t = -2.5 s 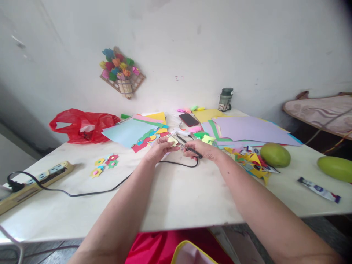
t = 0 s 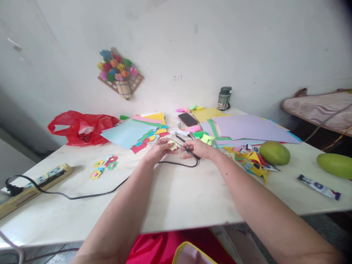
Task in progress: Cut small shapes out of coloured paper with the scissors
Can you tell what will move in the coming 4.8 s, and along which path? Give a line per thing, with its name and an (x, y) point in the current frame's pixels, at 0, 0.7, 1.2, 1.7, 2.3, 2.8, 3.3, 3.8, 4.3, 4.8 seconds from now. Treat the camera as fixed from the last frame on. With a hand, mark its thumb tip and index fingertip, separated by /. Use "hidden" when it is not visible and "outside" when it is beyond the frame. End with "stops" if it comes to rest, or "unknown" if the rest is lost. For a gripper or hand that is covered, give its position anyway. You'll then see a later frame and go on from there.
black-handled scissors: (184, 148) (183, 147) (183, 145) (183, 145) (183, 146) (183, 146) (183, 146) (184, 146) (184, 144) (188, 137)
left hand: (175, 144)/(173, 146) (175, 143)/(171, 146) (175, 142)/(171, 143) (174, 142)/(171, 144) (175, 142)/(171, 144) (175, 141)/(171, 144) (175, 141)/(172, 143) (174, 141)/(171, 143) (175, 142)/(170, 143) (181, 149)/(179, 142)
right hand: (181, 159)/(184, 153) (178, 159)/(185, 151) (178, 156)/(183, 151) (179, 155)/(182, 151) (179, 153)/(182, 153) (179, 154)/(181, 152) (178, 152)/(181, 151) (177, 154)/(182, 152) (176, 153)/(183, 149) (180, 146)/(184, 139)

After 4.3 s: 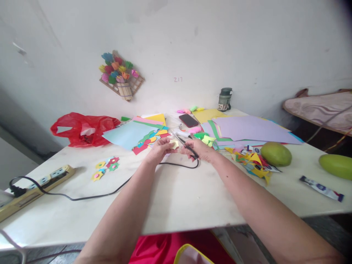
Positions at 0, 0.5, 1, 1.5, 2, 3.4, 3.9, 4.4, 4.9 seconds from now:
black-handled scissors: (185, 145) (189, 138) (191, 136) (192, 137) (192, 136) (192, 135) (189, 136) stops
left hand: (176, 143)/(171, 144) (182, 150)/(180, 143) (177, 146)/(177, 141) (179, 144)/(177, 142) (180, 144)/(177, 136) (181, 143)/(179, 145) (180, 142)/(176, 147) stops
right hand: (177, 154)/(184, 151) (181, 147)/(185, 140) (184, 143)/(187, 137) (183, 142)/(188, 137) (182, 142)/(188, 137) (183, 141)/(188, 137) (180, 146)/(186, 139) stops

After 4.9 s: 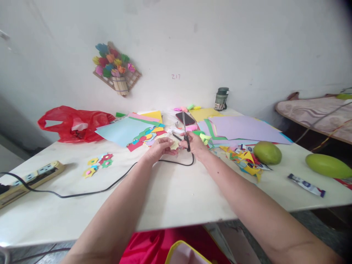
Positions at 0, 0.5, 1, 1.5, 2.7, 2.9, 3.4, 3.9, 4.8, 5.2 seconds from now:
black-handled scissors: (186, 135) (187, 134) (185, 136) (184, 136) (182, 144) stops
small pale yellow paper piece: (174, 144) (174, 143) (175, 143) (172, 139) (168, 138) stops
right hand: (177, 144)/(181, 136) (177, 140)/(182, 135) (179, 145)/(180, 136) (174, 143)/(182, 138) (176, 154)/(180, 150) stops

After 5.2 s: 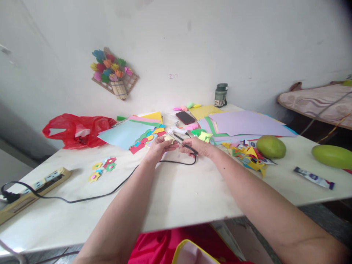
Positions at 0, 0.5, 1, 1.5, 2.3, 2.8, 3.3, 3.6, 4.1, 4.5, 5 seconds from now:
small pale yellow paper piece: (168, 139) (168, 139) (168, 138) (170, 140) (173, 141) stops

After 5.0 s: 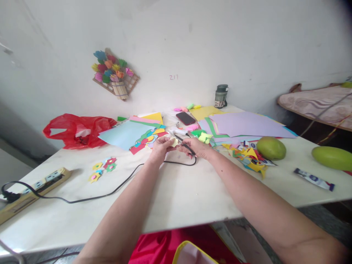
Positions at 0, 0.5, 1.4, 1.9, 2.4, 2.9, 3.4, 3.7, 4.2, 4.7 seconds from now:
right hand: (174, 151)/(181, 149) (177, 149)/(183, 148) (180, 154)/(186, 148) (183, 156)/(185, 149) (182, 156)/(184, 147) (182, 156)/(184, 148) (182, 156)/(184, 147) (182, 156)/(184, 146) (182, 156)/(184, 147) (180, 152)/(186, 146)

